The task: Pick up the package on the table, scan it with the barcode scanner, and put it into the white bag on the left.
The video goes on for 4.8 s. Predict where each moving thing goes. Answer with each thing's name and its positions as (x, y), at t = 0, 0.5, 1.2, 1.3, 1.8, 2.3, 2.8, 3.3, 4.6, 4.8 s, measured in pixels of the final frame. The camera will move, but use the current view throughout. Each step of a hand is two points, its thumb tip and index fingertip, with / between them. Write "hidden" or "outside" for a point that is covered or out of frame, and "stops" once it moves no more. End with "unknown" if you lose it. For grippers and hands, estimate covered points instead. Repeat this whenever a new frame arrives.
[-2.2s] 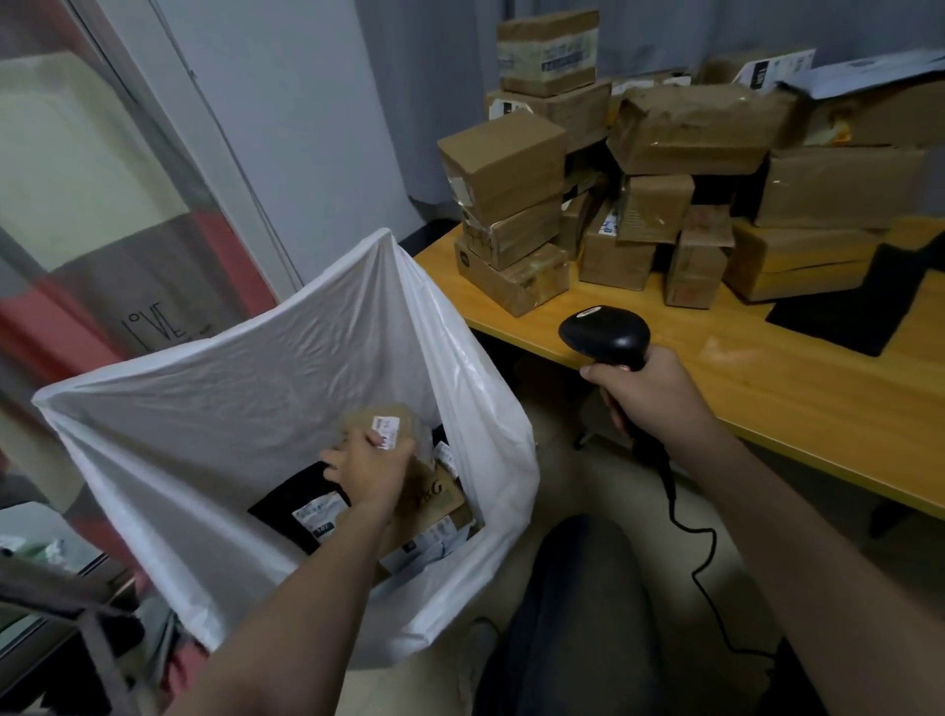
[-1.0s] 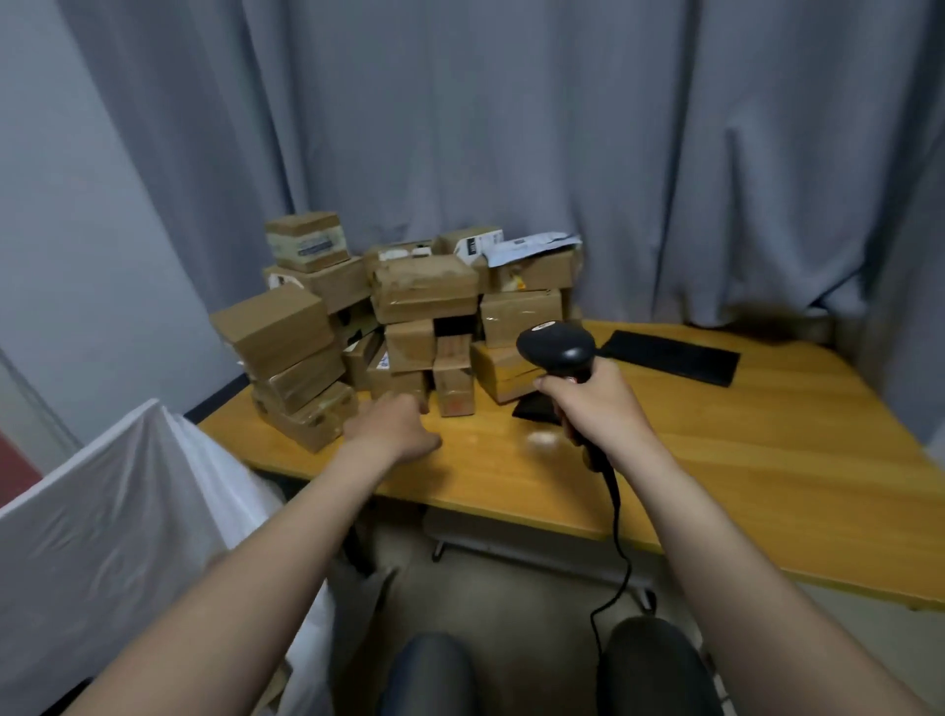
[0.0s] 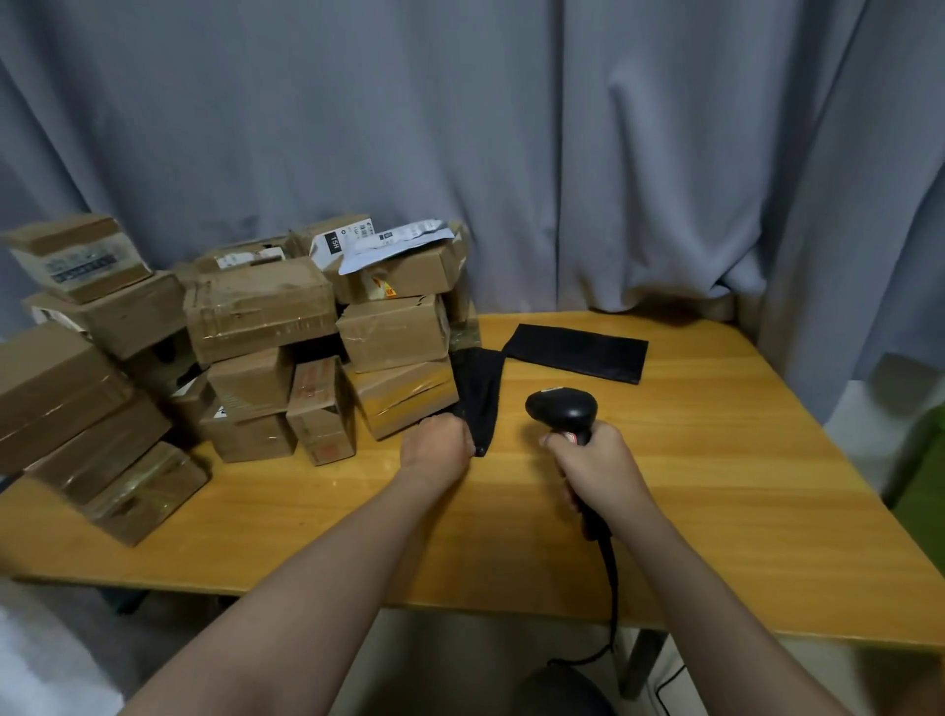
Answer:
black barcode scanner: (565, 415) (577, 401) (469, 502) (463, 517) (461, 518) (459, 526) (464, 524) (396, 499) (114, 626) (143, 595)
glossy black mailer bag: (475, 394) (478, 389) (408, 455) (408, 447) (377, 452) (377, 452) (380, 453) (289, 499) outside outside
left hand: (466, 443)/(466, 450) (454, 360)/(461, 367) (383, 369)/(384, 382) (378, 368)/(379, 382) (367, 352)/(368, 364) (365, 351)/(367, 361) (368, 354)/(369, 367) (253, 391)/(248, 409) outside outside
right hand: (543, 438)/(553, 449) (549, 432)/(558, 444) (442, 538)/(467, 574) (438, 558)/(464, 584) (434, 567)/(466, 589) (426, 566)/(457, 600) (431, 566)/(449, 588) (368, 549)/(396, 588) (103, 679)/(116, 690) (125, 647)/(140, 648)

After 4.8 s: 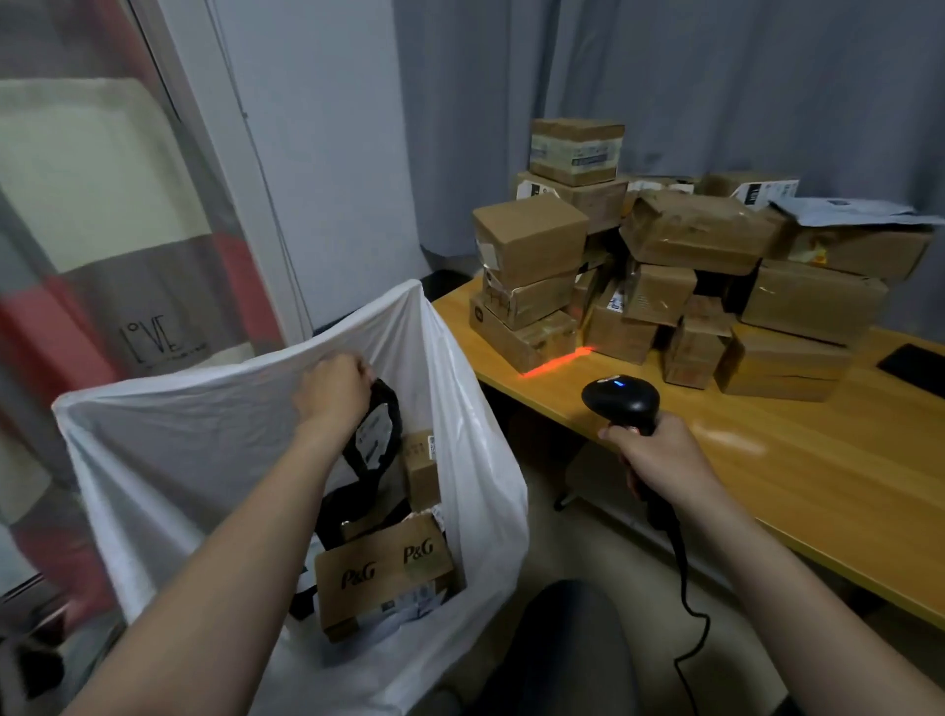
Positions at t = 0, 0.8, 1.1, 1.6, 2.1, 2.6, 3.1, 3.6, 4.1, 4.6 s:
black barcode scanner: (625, 404) (693, 383) (886, 315) outside outside outside outside outside outside (919, 385)
glossy black mailer bag: (366, 450) (441, 508) stops
flat black mailer bag: (920, 371) (920, 371) (920, 371) (920, 371) (920, 371) outside (908, 413) (815, 450) (785, 456) (727, 415)
left hand: (360, 373)/(364, 384) (430, 426)/(414, 414) (567, 341)/(557, 342) (882, 337)/(876, 332) (929, 401)/(936, 391) (922, 400)/(929, 396) (891, 411)/(883, 412) (799, 460)/(800, 450) (752, 431)/(740, 425) (692, 364)/(694, 370)
right hand: (600, 432)/(612, 438) (662, 406)/(674, 417) (846, 351)/(863, 364) outside outside outside outside outside (910, 421)/(922, 443) (882, 406)/(892, 424)

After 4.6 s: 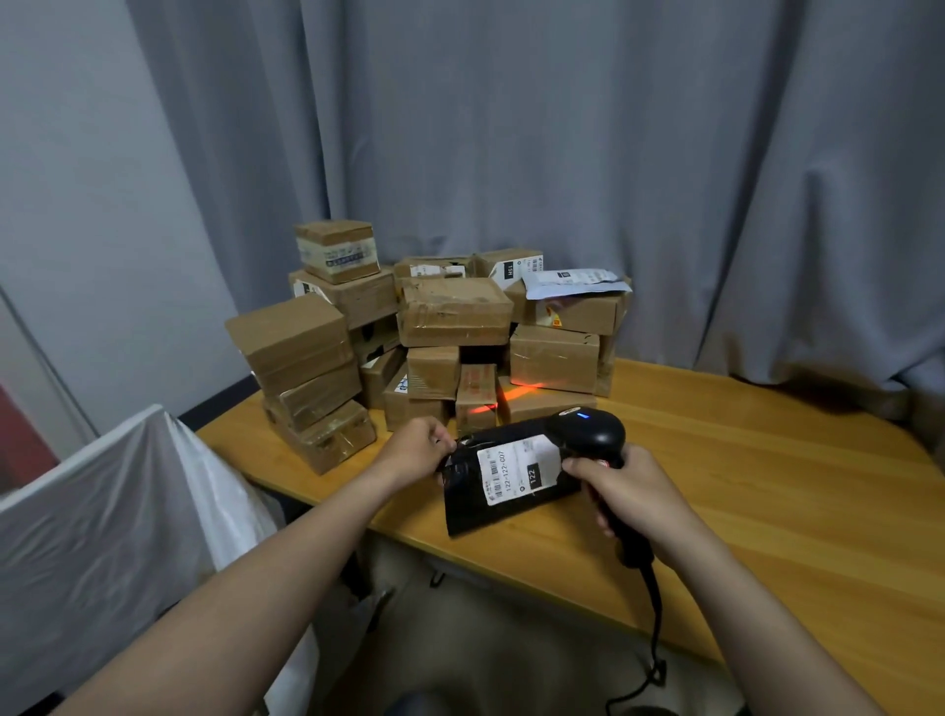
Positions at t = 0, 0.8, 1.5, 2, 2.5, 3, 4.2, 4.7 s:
black barcode scanner: (589, 438) (562, 454) (564, 438) (567, 445) (567, 442) (570, 442) (538, 437) (413, 493)
flat black mailer bag: (512, 474) (500, 480) (475, 415) (454, 409) (452, 409) (453, 409) (409, 430) (202, 599)
left hand: (452, 441)/(452, 447) (446, 463)/(438, 462) (456, 351)/(457, 350) (445, 343)/(450, 345) (442, 345)/(447, 347) (443, 346)/(446, 352) (397, 354)/(399, 360) (210, 471)/(205, 486)
right hand: (568, 463)/(578, 477) (543, 478)/(552, 484) (538, 466)/(557, 497) (542, 471)/(566, 509) (541, 470)/(565, 508) (541, 467)/(566, 507) (508, 468)/(520, 492) (390, 531)/(405, 542)

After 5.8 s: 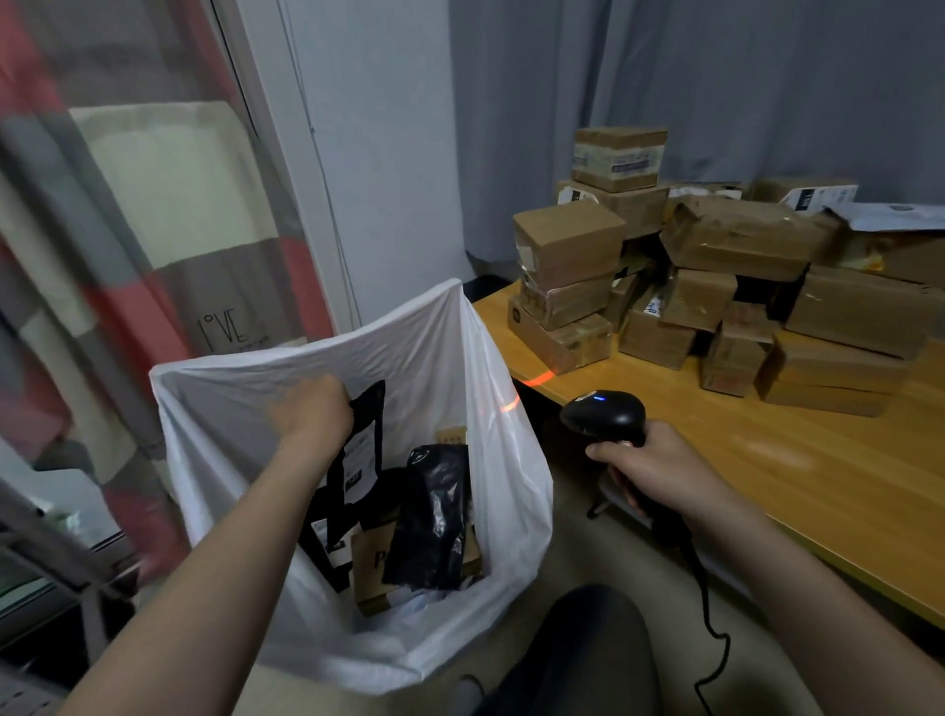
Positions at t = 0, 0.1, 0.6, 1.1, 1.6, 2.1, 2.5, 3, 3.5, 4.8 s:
black barcode scanner: (607, 421) (605, 421) (669, 386) outside (933, 255) (884, 261) (907, 257) outside outside (906, 328)
flat black mailer bag: (356, 462) (374, 464) (476, 506) stops
taped cardboard box with white label: (743, 239) (743, 239) (743, 239) (743, 239) (743, 239) (746, 233) (753, 232) (841, 247) (811, 320) (678, 323)
left hand: (340, 412)/(337, 417) (371, 438)/(357, 442) (466, 410)/(447, 410) (710, 282)/(702, 265) (749, 248)/(734, 199) (759, 248)/(739, 187) (762, 245)/(750, 182) (864, 246)/(817, 235) (849, 337)/(748, 267) (682, 342)/(623, 304)
right hand: (591, 450)/(610, 474) (590, 449)/(610, 471) (645, 415)/(659, 429) (896, 322)/(910, 333) (885, 275)/(890, 288) (844, 277)/(848, 289) (863, 275)/(863, 286) outside/(941, 245) (899, 305)/(905, 291) (844, 357)/(863, 398)

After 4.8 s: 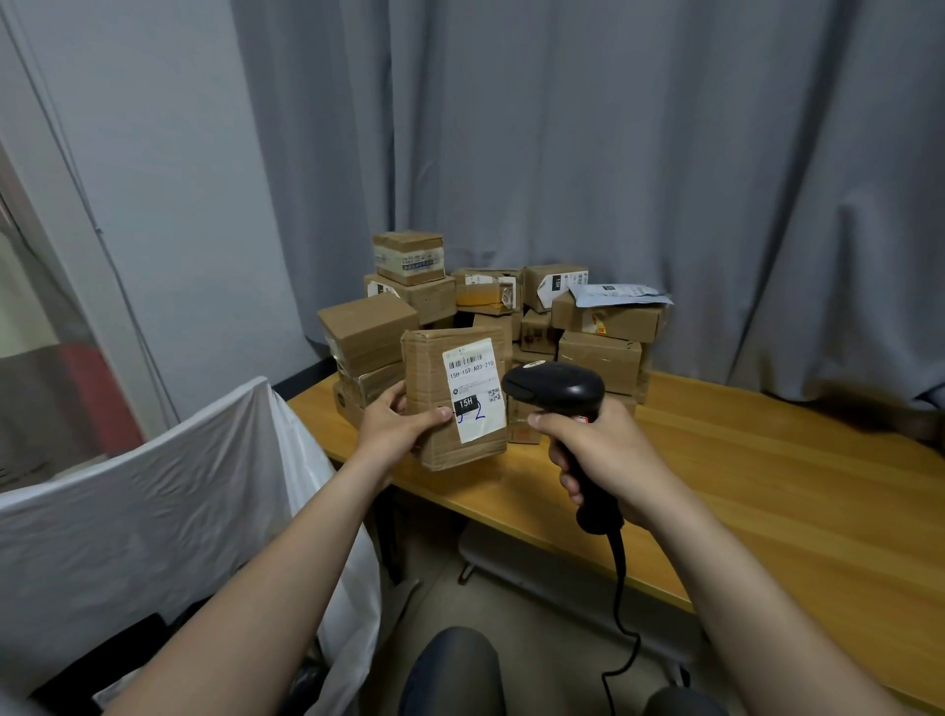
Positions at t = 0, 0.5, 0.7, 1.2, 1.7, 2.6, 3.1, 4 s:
black barcode scanner: (558, 391) (560, 397) (560, 414) (550, 473) (558, 471) (526, 461) (454, 479) (466, 479)
taped cardboard box with white label: (456, 396) (458, 400) (448, 417) (431, 462) (436, 468) (381, 475) (199, 568) outside
left hand: (453, 413)/(412, 384) (455, 417)/(414, 387) (445, 433)/(401, 399) (431, 479)/(380, 441) (435, 485)/(385, 447) (379, 494)/(327, 446) (196, 603)/(163, 556) (284, 618)/(237, 612)
right hand: (529, 417)/(544, 445) (531, 425)/(541, 447) (533, 441)/(553, 470) (520, 499)/(546, 537) (527, 502)/(552, 537) (494, 487)/(515, 522) (428, 507)/(441, 531) (443, 504)/(455, 526)

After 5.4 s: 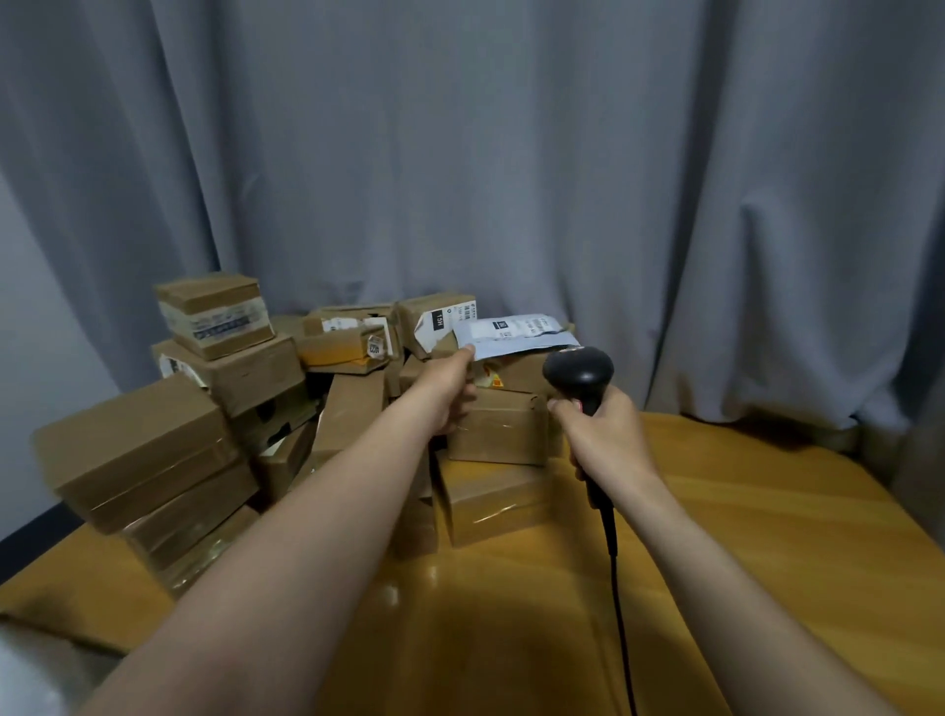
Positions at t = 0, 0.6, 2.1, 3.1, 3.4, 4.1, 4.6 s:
black barcode scanner: (580, 376) (609, 372) (627, 526) (492, 705) (492, 693) (458, 674) (344, 704)
pale grey mailer envelope: (514, 335) (522, 301) outside (253, 670) (261, 676) outside outside
left hand: (470, 345)/(479, 375) (464, 311)/(466, 307) (383, 613)/(377, 621) (200, 577)/(243, 561) (205, 588)/(246, 565) (55, 690)/(119, 681) outside
right hand: (553, 397)/(562, 405) (579, 396)/(588, 408) (567, 622)/(583, 605) outside outside outside outside

